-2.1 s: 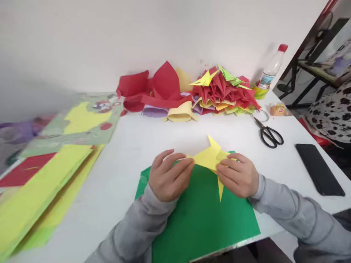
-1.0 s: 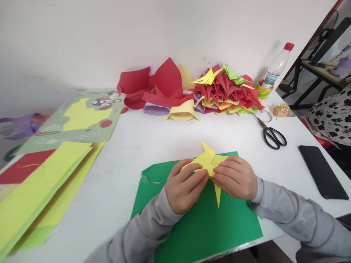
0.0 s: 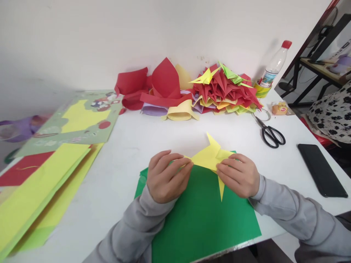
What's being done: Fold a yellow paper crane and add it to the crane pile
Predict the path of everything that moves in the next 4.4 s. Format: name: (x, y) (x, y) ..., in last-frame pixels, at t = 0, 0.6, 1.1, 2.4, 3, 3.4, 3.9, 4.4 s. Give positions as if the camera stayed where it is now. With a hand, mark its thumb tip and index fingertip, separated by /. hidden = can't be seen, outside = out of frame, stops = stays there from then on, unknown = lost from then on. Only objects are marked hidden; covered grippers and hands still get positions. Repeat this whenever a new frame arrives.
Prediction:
yellow paper crane: (212, 157) (209, 153) (206, 154) (199, 164) stops
left hand: (189, 163)/(192, 166) (190, 169)/(195, 164) (193, 169)/(197, 173) (203, 180)/(206, 183) (209, 185)/(208, 185) (200, 187)/(201, 183) (195, 187)/(204, 187) (204, 182)/(204, 185)
right hand: (220, 174)/(218, 176) (227, 163)/(220, 164) (221, 163)/(217, 162) (217, 178)/(212, 181) (225, 171)/(219, 177) (218, 184)/(213, 180) (218, 182)/(212, 178) (213, 183)/(211, 178)

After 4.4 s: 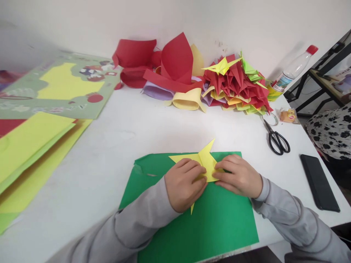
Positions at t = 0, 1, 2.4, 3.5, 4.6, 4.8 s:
left hand: (206, 181)/(205, 184) (196, 186)/(202, 190) (189, 183)/(206, 183) (196, 183)/(205, 184) (196, 185)/(208, 183) (197, 185)/(211, 183)
right hand: (216, 183)/(214, 178) (209, 167)/(217, 168) stops

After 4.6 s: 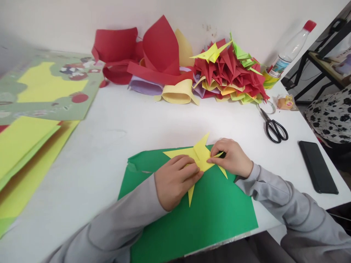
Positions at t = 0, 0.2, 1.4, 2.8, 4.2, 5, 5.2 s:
yellow paper crane: (198, 156) (198, 155) (200, 155) (200, 158) (202, 150) stops
left hand: (193, 178)/(205, 175) (193, 178)/(207, 175) (199, 181)/(206, 176) (197, 185)/(194, 194) (192, 173)/(206, 172) (195, 175)/(206, 175) (195, 175)/(205, 175)
right hand: (207, 161)/(213, 160) (207, 161)/(213, 160) (211, 165)/(212, 151) (215, 164)/(213, 152) (208, 161)/(212, 134) (204, 163)/(210, 136) (204, 165)/(210, 137)

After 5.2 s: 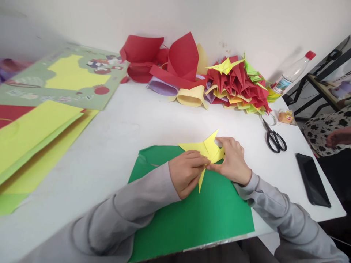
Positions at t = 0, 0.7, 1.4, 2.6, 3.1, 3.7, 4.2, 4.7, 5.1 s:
left hand: (200, 173)/(208, 175) (205, 176)/(214, 171) (204, 177)/(212, 173) (200, 172)/(212, 167) (201, 174)/(210, 166) (200, 173)/(206, 171) (203, 175)/(210, 167) (206, 180)/(211, 171) (204, 179)/(211, 170)
right hand: (207, 166)/(215, 140) (213, 163)/(215, 137) (219, 157)/(218, 132) (223, 155)/(218, 143) (225, 165)/(216, 164) (223, 166)/(220, 165) (219, 164)/(218, 162) (221, 161)/(222, 162) (221, 160)/(222, 162)

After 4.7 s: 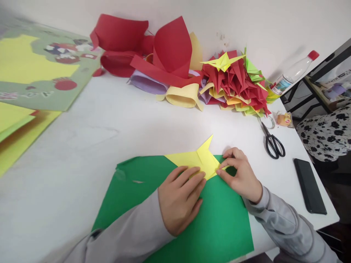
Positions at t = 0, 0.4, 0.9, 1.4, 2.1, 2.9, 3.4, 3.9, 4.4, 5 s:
left hand: (201, 196)/(207, 183) (199, 194)/(207, 183) (201, 195)/(212, 180) (203, 195)/(210, 180) (192, 190)/(206, 184) (198, 194)/(204, 185) (193, 190)/(208, 183) (209, 194)/(213, 176) (211, 190)/(216, 180) (209, 190)/(217, 180)

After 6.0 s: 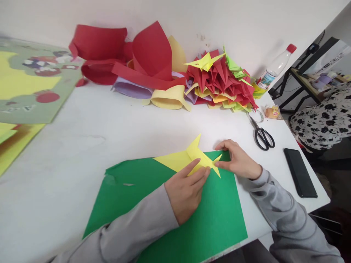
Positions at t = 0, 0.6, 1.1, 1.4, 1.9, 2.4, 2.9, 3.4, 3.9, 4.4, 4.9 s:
left hand: (204, 188)/(205, 184) (206, 186)/(204, 185) (194, 192)/(193, 193) (195, 192)/(195, 193) (195, 192)/(194, 193) (200, 193)/(205, 183) (199, 196)/(205, 185) (198, 197)/(204, 185) (199, 200)/(205, 185) (202, 200)/(204, 183) (201, 204)/(203, 185)
right hand: (216, 164)/(215, 151) (213, 164)/(213, 153) (217, 163)/(215, 153) (208, 170)/(210, 150) (219, 166)/(210, 149) (208, 168)/(209, 149) (216, 159)/(211, 145) (221, 157)/(213, 148) (218, 148)/(216, 138) (205, 170)/(208, 145) (206, 168)/(210, 141)

